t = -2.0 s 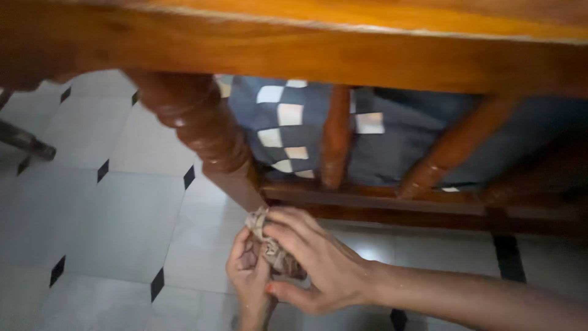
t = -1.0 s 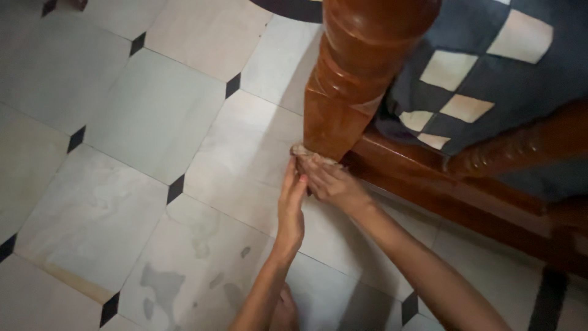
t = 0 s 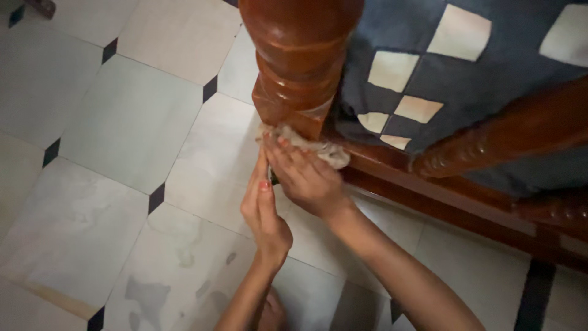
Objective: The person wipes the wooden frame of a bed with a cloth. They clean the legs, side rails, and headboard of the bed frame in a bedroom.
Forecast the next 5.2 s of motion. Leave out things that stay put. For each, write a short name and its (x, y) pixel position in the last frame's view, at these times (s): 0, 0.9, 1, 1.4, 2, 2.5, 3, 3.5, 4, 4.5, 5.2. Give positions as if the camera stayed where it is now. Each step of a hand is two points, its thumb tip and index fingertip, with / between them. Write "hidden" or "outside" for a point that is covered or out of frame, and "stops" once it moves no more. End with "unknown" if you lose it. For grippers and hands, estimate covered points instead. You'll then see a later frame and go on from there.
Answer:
crumpled brown cloth: (303, 149) (299, 172) (300, 167) (307, 111) (322, 51) (322, 100) hidden hidden hidden hidden hidden
left hand: (262, 182)/(262, 150) (280, 193)/(281, 176) (279, 196)/(279, 174) (252, 220)/(256, 139) (303, 151)/(244, 35) (287, 159)/(239, 64) (225, 165)/(190, 66) (86, 136)/outside unknown
right hand: (277, 162)/(268, 137) (297, 187)/(280, 168) (293, 186)/(277, 166) (281, 141)/(270, 112) (271, 86)/outside (295, 105)/(364, 20) unknown

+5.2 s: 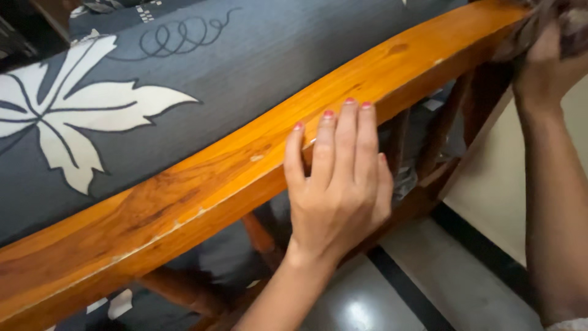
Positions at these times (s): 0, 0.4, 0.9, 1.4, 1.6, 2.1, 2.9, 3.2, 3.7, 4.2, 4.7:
crumpled brown cloth: (542, 28) (512, 61) (390, 83) hidden hidden hidden hidden hidden outside outside outside
left hand: (375, 151)/(363, 104) (420, 161)/(363, 110) (372, 169)/(357, 162) unknown
right hand: (552, 18)/(534, 30) (540, 45)/(529, 48) (375, 57)/(365, 63) unknown

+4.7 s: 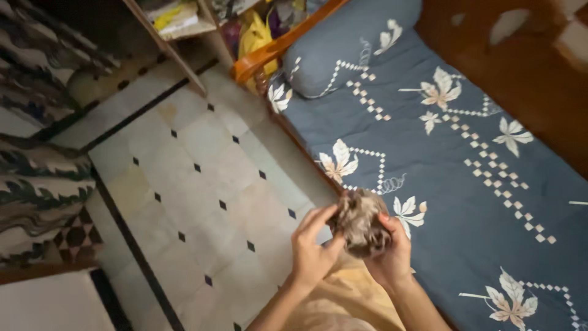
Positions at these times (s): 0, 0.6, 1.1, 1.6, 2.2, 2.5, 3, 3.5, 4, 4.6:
crumpled brown cloth: (360, 223) (276, 81) (245, 55) (253, 53) (247, 59) (240, 74) (253, 77) (248, 78) (253, 80) (261, 80)
left hand: (342, 233)/(336, 208) (253, 85)/(251, 73) (213, 60)/(213, 55) (217, 53)/(219, 49) (232, 71)/(227, 64) (226, 67)/(231, 68) (244, 78)/(236, 68) (236, 79)/(234, 68) (241, 78)/(237, 68) (237, 85)/(234, 76)
right hand: (382, 215)/(358, 199) (278, 74)/(279, 69) (247, 46)/(246, 48) (251, 55)/(256, 47) (242, 65)/(243, 56) (235, 81)/(235, 74) (249, 77)/(251, 72) (246, 79)/(248, 73) (249, 79)/(255, 73) (256, 81)/(265, 75)

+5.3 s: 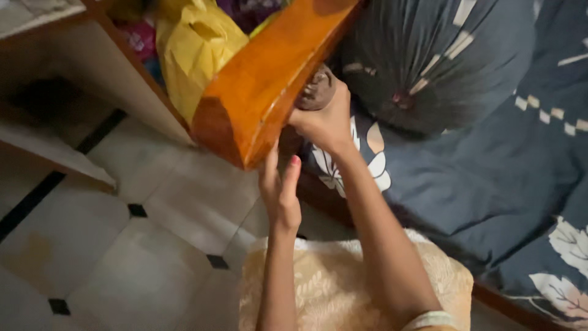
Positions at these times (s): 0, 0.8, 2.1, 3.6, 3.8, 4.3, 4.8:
crumpled brown cloth: (315, 89) (305, 111) (311, 118) (288, 144) (263, 165) (285, 149) (286, 149)
left hand: (291, 160)/(279, 132) (287, 166)/(276, 145) (283, 168)/(275, 146) (264, 169)/(263, 159) (269, 167)/(259, 150) (259, 162)/(253, 148) (277, 162)/(279, 152)
right hand: (276, 105)/(292, 73) (310, 106)/(320, 78) (296, 131)/(293, 100) (270, 158)/(308, 129) (268, 170)/(280, 144) (285, 170)/(281, 160) (289, 167)/(282, 143)

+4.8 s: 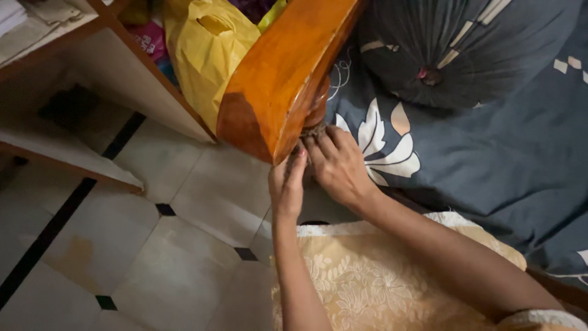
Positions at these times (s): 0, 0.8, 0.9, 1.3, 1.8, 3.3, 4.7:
crumpled brown cloth: (308, 140) (323, 129) (321, 138) (320, 138) (318, 138) (308, 171) (304, 184)
left hand: (299, 154)/(300, 143) (312, 153)/(307, 140) (306, 153)/(306, 139) (277, 155)/(286, 142) (286, 164)/(274, 152) (296, 186)/(286, 171) (283, 193)/(279, 184)
right hand: (312, 158)/(304, 134) (321, 142)/(328, 112) (317, 158)/(326, 126) (292, 171)/(285, 152) (300, 171)/(289, 160) (303, 186)/(297, 172) (303, 196)/(295, 186)

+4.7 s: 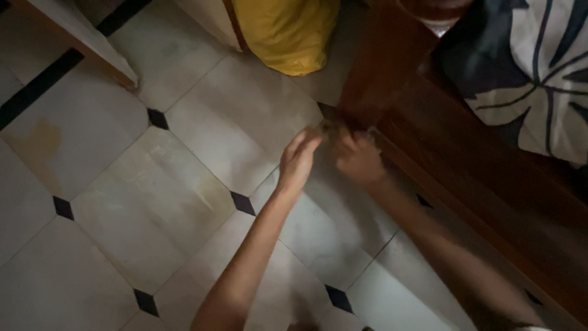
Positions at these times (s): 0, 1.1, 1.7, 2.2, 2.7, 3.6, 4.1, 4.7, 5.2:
crumpled brown cloth: (347, 136) (485, 116) (497, 171) (432, 89) (445, 180) (414, 173) (411, 172) (430, 195) (424, 194)
left hand: (319, 136)/(314, 124) (388, 130)/(391, 96) (425, 163)/(430, 124) (393, 147)/(389, 115) (400, 174)/(396, 153) (376, 172)/(375, 162) (378, 186)/(375, 170) (383, 192)/(385, 180) (386, 175)/(384, 169)
right hand: (340, 151)/(334, 135) (441, 140)/(469, 118) (468, 181)/(477, 175) (410, 136)/(408, 111) (438, 190)/(446, 180) (399, 189)/(399, 173) (396, 192)/(397, 174) (416, 213)/(416, 203) (408, 210)/(409, 204)

